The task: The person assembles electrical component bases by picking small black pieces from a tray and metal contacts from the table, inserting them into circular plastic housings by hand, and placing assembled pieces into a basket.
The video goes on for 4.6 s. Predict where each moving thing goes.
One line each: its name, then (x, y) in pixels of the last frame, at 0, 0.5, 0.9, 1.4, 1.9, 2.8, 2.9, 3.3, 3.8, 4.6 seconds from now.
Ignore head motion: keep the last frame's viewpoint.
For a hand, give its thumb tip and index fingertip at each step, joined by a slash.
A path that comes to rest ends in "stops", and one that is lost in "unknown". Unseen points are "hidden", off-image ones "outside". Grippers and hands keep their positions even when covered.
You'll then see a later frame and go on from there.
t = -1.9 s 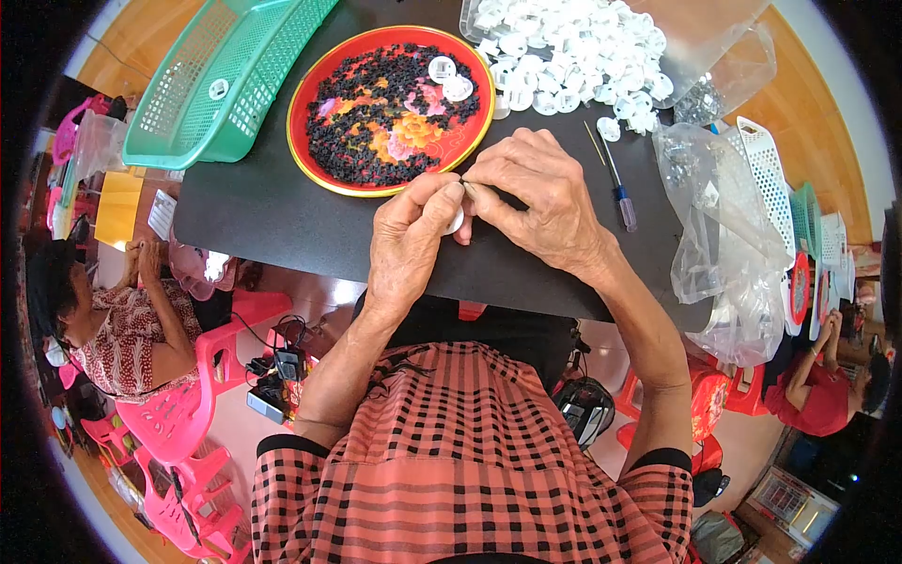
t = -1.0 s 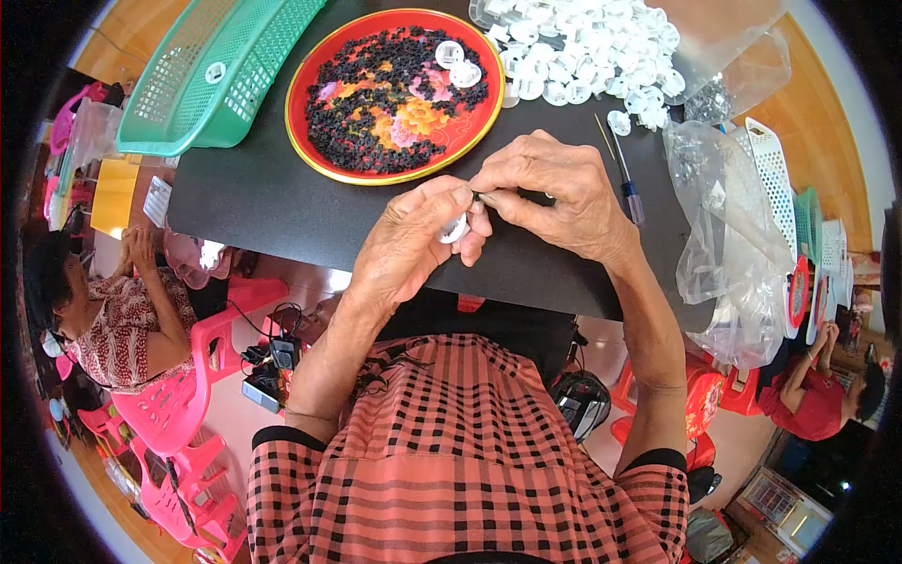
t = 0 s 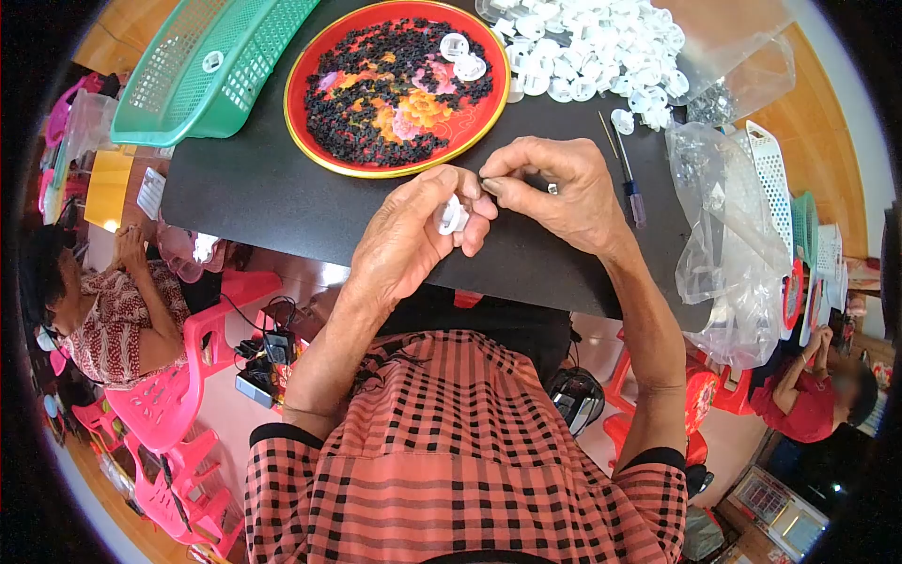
round white plastic housing: (451, 216) (468, 190) (481, 184) (486, 178) (488, 179) (487, 172) stops
small black plastic piece: (481, 182) (506, 154) (491, 163) (490, 158) (487, 158) (491, 154) stops
left hand: (448, 170)/(478, 194) (466, 183)/(487, 158) (468, 187)/(498, 158) (470, 169)/(488, 151) (467, 167)/(484, 153) (485, 180)/(494, 154) (476, 173)/(493, 152) (471, 162)/(500, 152) stops
right hand: (497, 184)/(491, 174) (518, 157)/(507, 152) (505, 168)/(495, 158) (503, 165)/(499, 155) (502, 168)/(506, 157) stops

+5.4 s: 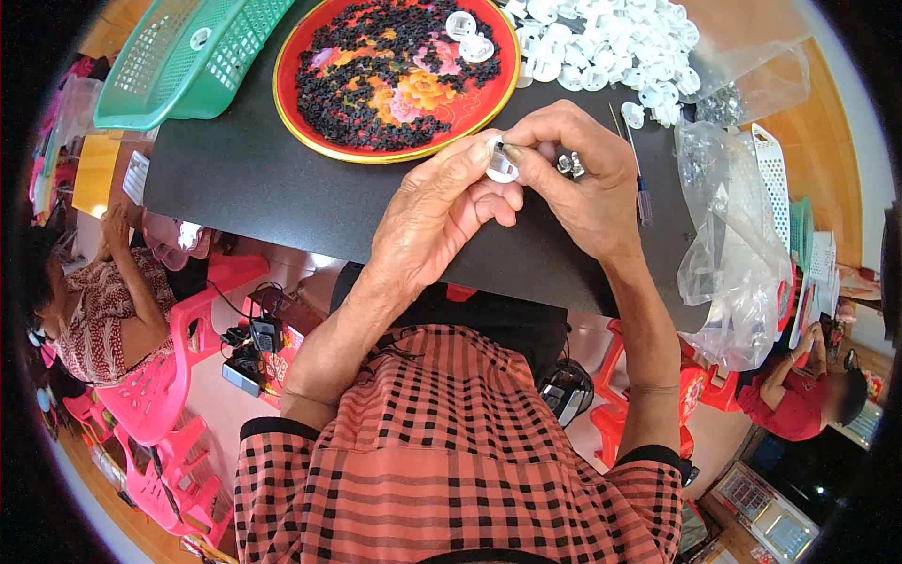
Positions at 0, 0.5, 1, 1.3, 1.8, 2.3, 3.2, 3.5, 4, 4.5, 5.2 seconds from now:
round white plastic housing: (502, 161) (495, 160) (495, 161) (492, 162) (492, 156) (487, 156) (502, 174) (509, 187) (520, 195) (503, 176) (497, 171)
small black plastic piece: (499, 147) hidden hidden hidden (493, 152) (491, 150) (506, 170) (517, 184) (524, 191) (507, 171) hidden
left hand: (473, 145)/(511, 143) (468, 144)/(506, 139) (460, 135)/(502, 139) (453, 133)/(500, 142) (458, 144)/(509, 146) (455, 136)/(504, 134) (474, 151)/(521, 159) (484, 160)/(529, 161) (506, 175)/(534, 165) (479, 155)/(508, 145) (472, 151)/(504, 141)
right hand: (513, 156)/(517, 143) (521, 164)/(509, 134) (521, 174)/(502, 141) (521, 170)/(501, 145) (518, 172)/(504, 146) (520, 173)/(502, 143) (535, 172)/(527, 158) (559, 126)/(555, 105) (555, 123)/(556, 114) (525, 189)/(524, 158) (510, 195)/(522, 165)

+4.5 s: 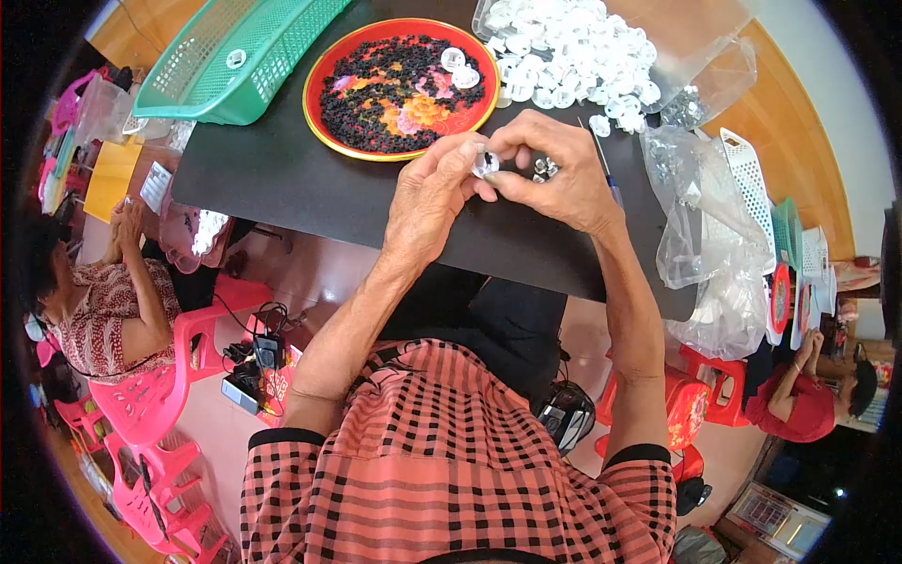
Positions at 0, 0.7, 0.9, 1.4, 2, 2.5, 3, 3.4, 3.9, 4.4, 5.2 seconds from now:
round white plastic housing: (485, 162) (481, 159) (483, 163) (479, 163) (473, 159) (422, 118) hidden hidden hidden hidden hidden
left hand: (465, 145)/(489, 142) (460, 142)/(486, 139) (463, 145)/(487, 141) (459, 142)/(489, 146) (451, 142)/(482, 146) (386, 93)/(424, 87) (238, 38)/(241, 32) (352, 90)/(369, 75) (506, 207)/(519, 206) (515, 211)/(527, 210) (523, 215)/(532, 215)
right hand: (502, 171)/(500, 145) (492, 180)/(498, 152) (494, 181)/(498, 157) (493, 180)/(493, 155) (492, 171)/(487, 154) (515, 131)/(509, 119) (550, 112)/(545, 101) (586, 116)/(573, 104) (590, 139)/(580, 125) (598, 121)/(586, 99) (527, 103)/(524, 82)

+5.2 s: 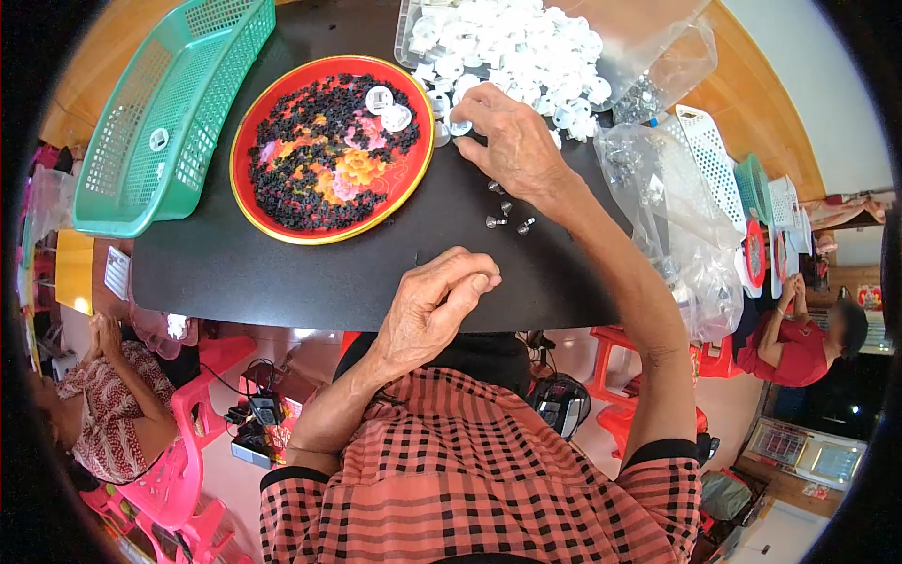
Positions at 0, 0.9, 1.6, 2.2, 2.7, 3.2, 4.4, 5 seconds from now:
round white plastic housing: (458, 123) (445, 212) (456, 225) (462, 233) (462, 235) (471, 232) (493, 349) (471, 338)
left hand: (482, 280)/(491, 275) (421, 247)/(433, 213) (434, 231)/(454, 207) (440, 226)/(465, 206) (451, 223)/(470, 208) (443, 226)/(465, 211) (477, 354)/(494, 333) (446, 338)/(471, 321)
right hand: (467, 138)/(461, 115) (461, 202)/(454, 187) (470, 248)/(462, 212) (468, 252)/(466, 210) (469, 247)/(473, 211) (469, 250)/(476, 216) (439, 277)/(437, 260) (426, 236)/(412, 216)

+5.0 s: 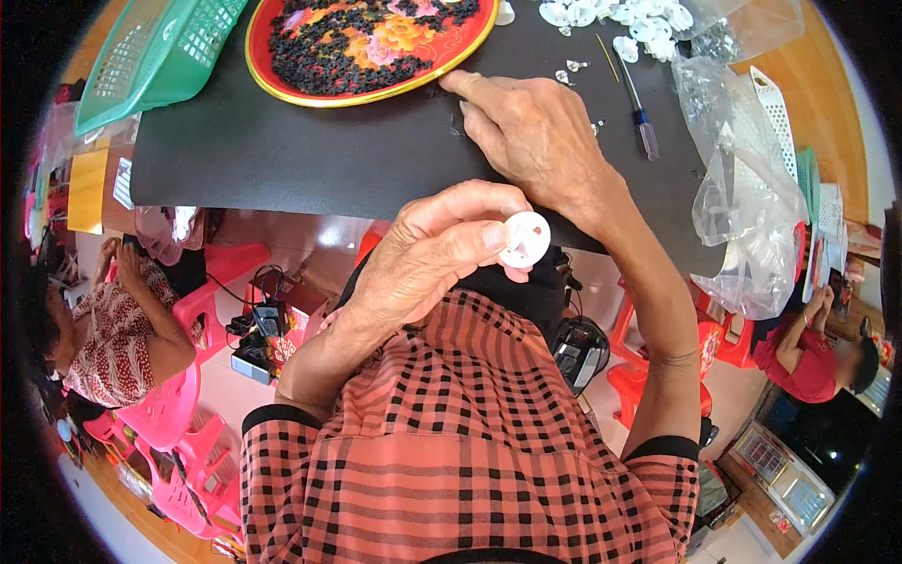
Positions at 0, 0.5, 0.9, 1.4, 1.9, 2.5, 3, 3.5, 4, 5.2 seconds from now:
round white plastic housing: (523, 240) (517, 241) (518, 242) (503, 239) (460, 241) (442, 238) (447, 239) (460, 243) (476, 269) (525, 176)
left hand: (495, 231)/(529, 215) (489, 230)/(522, 217) (491, 232)/(524, 219) (471, 230)/(508, 213) (425, 229)/(471, 209) (401, 232)/(453, 210) (412, 232)/(455, 210) (424, 230)/(466, 219) (453, 259)/(487, 246) (493, 147)/(526, 148)
right hand: (478, 110)/(463, 86) (477, 114)/(458, 97) (488, 140)/(479, 120) (454, 137)/(443, 112) (415, 130)/(406, 113) (401, 155)/(393, 132) (408, 145)/(400, 126) (412, 152)/(411, 134) (420, 146)/(419, 129) (594, 67)/(588, 54)

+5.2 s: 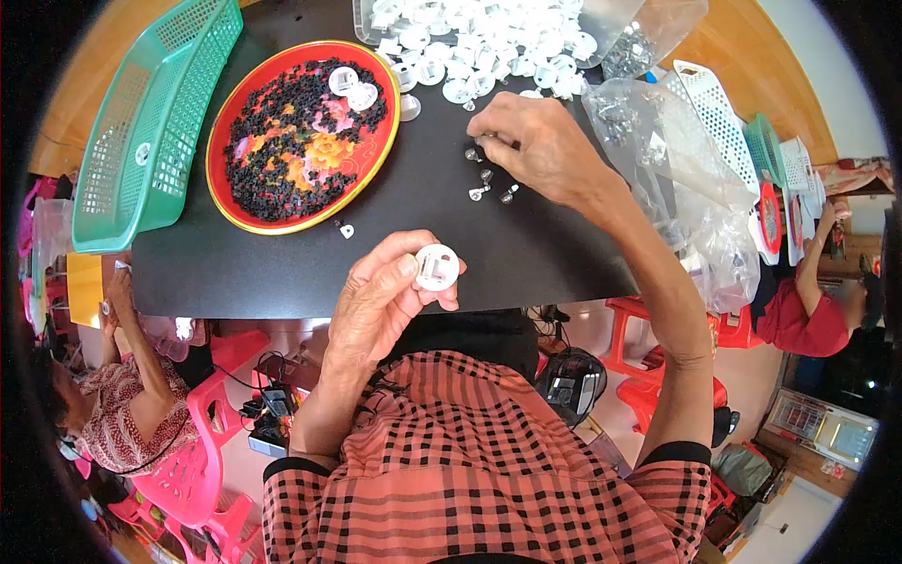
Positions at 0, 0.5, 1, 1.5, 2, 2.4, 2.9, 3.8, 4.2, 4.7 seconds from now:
round white plastic housing: (435, 268) (429, 255) (422, 238) (422, 238) (414, 238) (419, 240) (417, 237) (421, 241) stops
small metal contact: (479, 140) (453, 143) (424, 218) (423, 225) (422, 232) (421, 238) (420, 237) (427, 237) hidden hidden
left hand: (401, 255)/(436, 241) (393, 243)/(431, 227) (387, 230)/(423, 216) (388, 229)/(423, 219) (386, 229)/(419, 216) (388, 236)/(416, 217) (388, 238)/(413, 215) (390, 241)/(417, 220) (391, 241)/(417, 221) (383, 232)/(419, 219)
right hand: (491, 140)/(483, 130) (470, 154)/(452, 139) (438, 219)/(426, 206) (440, 239)/(424, 230) (431, 247)/(412, 234) (440, 247)/(422, 226) (431, 245)/(422, 229) (439, 245)/(434, 233) (432, 263)/(424, 249) (432, 261)/(414, 241)

